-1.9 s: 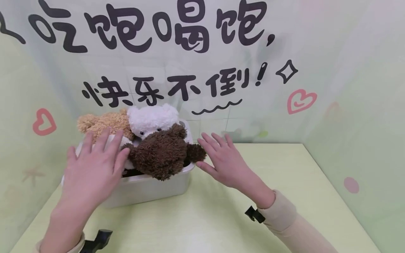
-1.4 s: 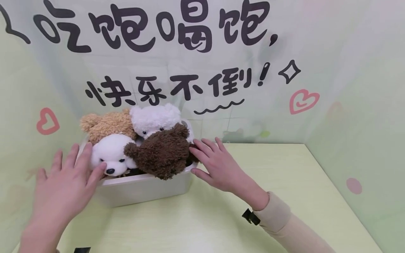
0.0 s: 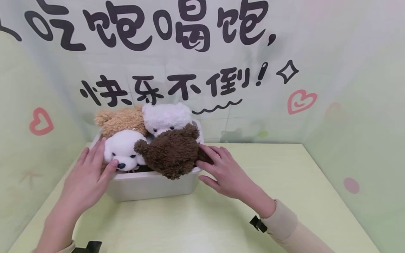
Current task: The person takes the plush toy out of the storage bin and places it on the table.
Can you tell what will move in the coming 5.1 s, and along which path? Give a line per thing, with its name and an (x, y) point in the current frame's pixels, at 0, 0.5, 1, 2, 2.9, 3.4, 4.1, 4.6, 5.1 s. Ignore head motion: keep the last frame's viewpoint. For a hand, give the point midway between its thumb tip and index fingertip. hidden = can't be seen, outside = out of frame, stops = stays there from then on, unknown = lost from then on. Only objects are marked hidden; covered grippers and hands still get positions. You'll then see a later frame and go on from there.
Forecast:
white plastic storage bin: (146, 171) (159, 165) (157, 166) (159, 159) stops
dark brown teddy bear: (172, 153) (172, 153) (172, 153) (176, 152) (185, 136) (209, 119) (257, 113) (257, 144) (235, 153)
left hand: (105, 149) (119, 143) (118, 144) (122, 146) stops
right hand: (193, 171) (202, 170) (203, 158) (169, 157) (196, 129) (229, 106) (278, 95) (257, 118) (230, 126)

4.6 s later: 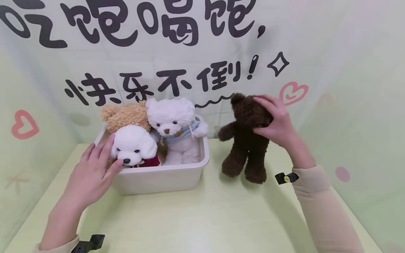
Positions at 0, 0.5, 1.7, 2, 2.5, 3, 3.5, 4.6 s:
dark brown teddy bear: (249, 138) (228, 148) (222, 143) (222, 145) (220, 147) (215, 147) stops
right hand: (249, 112) (222, 121) (216, 116) (216, 118) (215, 119) (215, 113) (183, 106) (158, 124)

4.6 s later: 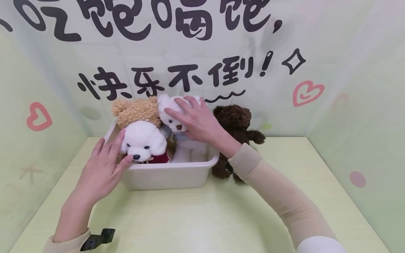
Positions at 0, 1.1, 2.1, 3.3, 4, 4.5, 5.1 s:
white teddy bear in blue hoodie: (186, 133) (190, 127) (237, 90) (261, 110) (268, 130) (260, 149) (246, 168)
right hand: (169, 121) (185, 111) (256, 69) (277, 88) (278, 107) (265, 124) (246, 141)

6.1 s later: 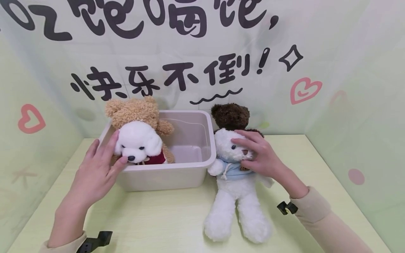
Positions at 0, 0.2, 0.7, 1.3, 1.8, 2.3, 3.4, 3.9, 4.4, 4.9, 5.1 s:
white plush dog in red top: (139, 144) (139, 144) (139, 144) (139, 144) (139, 144) (139, 144) (134, 149) (141, 148) (152, 144) (168, 140) (174, 139)
right hand: (232, 149) (231, 150) (230, 152) (231, 148) (203, 135) (166, 136) (126, 151) (137, 146) (149, 139) (165, 130) (171, 130)

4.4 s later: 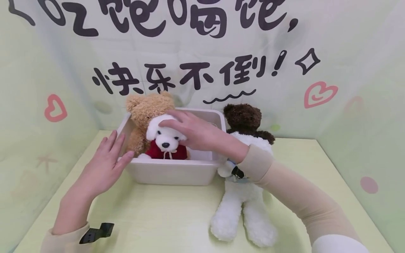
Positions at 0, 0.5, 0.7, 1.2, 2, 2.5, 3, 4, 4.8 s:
white plush dog in red top: (166, 139) (183, 136) (188, 136) (201, 133) (224, 106) (261, 102) (281, 110) (298, 132) (289, 142)
right hand: (164, 134) (180, 126) (187, 127) (203, 121) (232, 95) (270, 94) (292, 104) (305, 127) (291, 138)

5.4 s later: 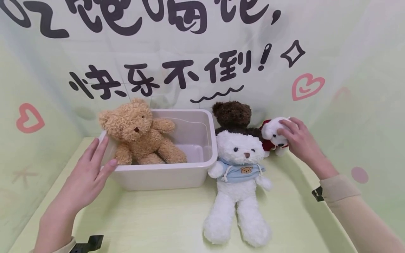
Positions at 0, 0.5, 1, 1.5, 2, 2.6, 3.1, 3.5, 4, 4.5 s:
tan teddy bear: (139, 135) (139, 135) (139, 135) (139, 135) (139, 135) (139, 135) (139, 138) (139, 138) (144, 140) (156, 134)
right hand: (278, 134) (280, 135) (272, 129) (234, 117) (172, 122) (139, 121) (119, 127) (117, 130) (126, 131) (138, 119)

